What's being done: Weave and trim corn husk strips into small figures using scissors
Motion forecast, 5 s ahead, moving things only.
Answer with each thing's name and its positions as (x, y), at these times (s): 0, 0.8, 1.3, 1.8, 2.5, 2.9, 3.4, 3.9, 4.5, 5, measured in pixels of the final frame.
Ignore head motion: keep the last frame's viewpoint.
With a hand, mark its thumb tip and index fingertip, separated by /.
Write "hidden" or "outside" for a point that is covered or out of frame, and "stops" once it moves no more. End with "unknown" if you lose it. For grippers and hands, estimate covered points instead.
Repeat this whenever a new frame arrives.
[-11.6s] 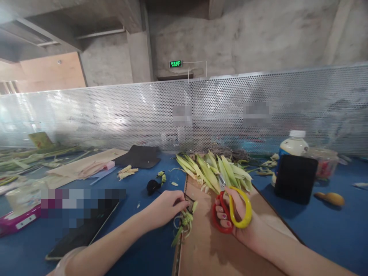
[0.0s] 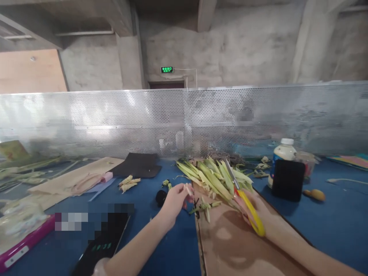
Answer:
red and yellow handled scissors: (243, 202) (241, 201) (245, 196) (245, 199) (235, 214) (237, 213) (240, 211) (241, 213) (240, 211) (231, 213)
small woven corn husk figure: (204, 207) (205, 205) (193, 184) (185, 172) (187, 171) (193, 175) (204, 186) (206, 188) (205, 186) (199, 191)
left hand: (191, 185)/(194, 193) (200, 211)/(201, 209) (190, 187)/(192, 190) (186, 179)/(188, 183) (186, 178)/(189, 182) (190, 181)/(193, 183) (196, 190)/(200, 190) (199, 194)/(203, 193) (199, 193)/(202, 193) (203, 194)/(203, 205)
right hand: (232, 199)/(237, 202) (242, 204)/(240, 194) (243, 198)/(242, 188) (244, 201)/(241, 192) (235, 216)/(231, 206) unknown

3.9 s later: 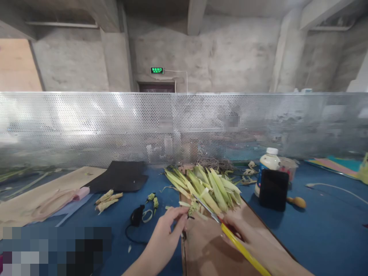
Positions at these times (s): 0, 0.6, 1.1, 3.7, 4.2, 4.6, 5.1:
red and yellow handled scissors: (229, 235) (229, 234) (219, 241) (231, 249) (233, 249) (231, 245) (228, 240)
small woven corn husk figure: (193, 208) (192, 206) (185, 213) (184, 225) (185, 223) (186, 220) (184, 223)
left hand: (185, 215)/(190, 212) (185, 214)/(190, 212) (189, 215)/(190, 228) (191, 226)/(191, 234) (192, 223)/(192, 229) (187, 214)/(190, 220) (182, 214)/(185, 219)
right hand: (225, 233)/(221, 231) (222, 235)/(217, 232) (227, 250)/(218, 253) (224, 251)/(235, 259) (224, 250)/(233, 262) unknown

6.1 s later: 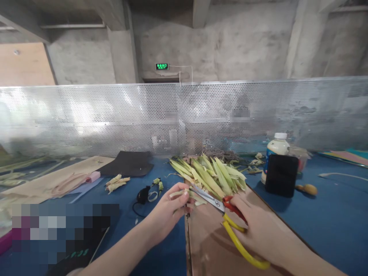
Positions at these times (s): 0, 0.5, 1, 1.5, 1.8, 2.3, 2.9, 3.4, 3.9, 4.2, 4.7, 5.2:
red and yellow handled scissors: (231, 217) (231, 219) (230, 221) (230, 223) (230, 227) (231, 227) (233, 226) (233, 224) (234, 222) (235, 222) (235, 223) (233, 211)
small woven corn husk figure: (187, 195) (187, 197) (188, 198) (189, 200) (189, 202) (190, 202) (190, 200) (190, 201) (190, 200) (190, 198) (190, 198) (167, 178)
left hand: (188, 192)/(187, 194) (192, 195)/(190, 195) (194, 198)/(191, 197) (195, 202)/(193, 199) (197, 203)/(194, 200) (197, 201)/(193, 199) (196, 200)/(192, 200) (197, 204)/(195, 200) (196, 202)/(196, 199) (195, 201)/(195, 200) (195, 201)/(194, 200) (168, 173)/(169, 176)
right hand: (230, 219)/(232, 212) (231, 222)/(234, 218) (228, 222)/(233, 218) (229, 224)/(234, 220) (229, 223)/(238, 226) (232, 223)/(235, 222) (232, 223)/(234, 221) (232, 223)/(235, 220) (233, 223)/(232, 214) (233, 223)/(232, 214) (232, 224)/(233, 216) (231, 214)/(229, 203)

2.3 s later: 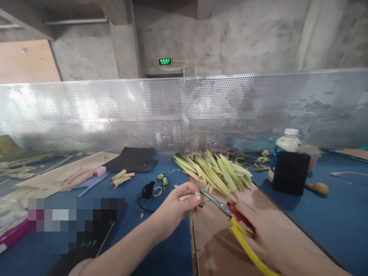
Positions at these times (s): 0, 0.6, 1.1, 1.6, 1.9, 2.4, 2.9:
red and yellow handled scissors: (237, 224) (239, 223) (239, 221) (240, 219) (241, 219) (241, 220) (239, 208)
small woven corn husk figure: (195, 198) (196, 196) (196, 197) (195, 196) (195, 193) (195, 194) (171, 174)
left hand: (202, 197)/(199, 195) (202, 197)/(197, 196) (203, 200)/(200, 196) (202, 198)/(201, 195) (201, 197)/(200, 196) (200, 197)/(200, 196) (173, 169)/(174, 172)
right hand: (238, 220)/(241, 219) (238, 220)/(240, 218) (238, 220)/(241, 217) (238, 220)/(237, 211) (238, 220)/(237, 211) (238, 221)/(239, 213) (237, 211)/(235, 200)

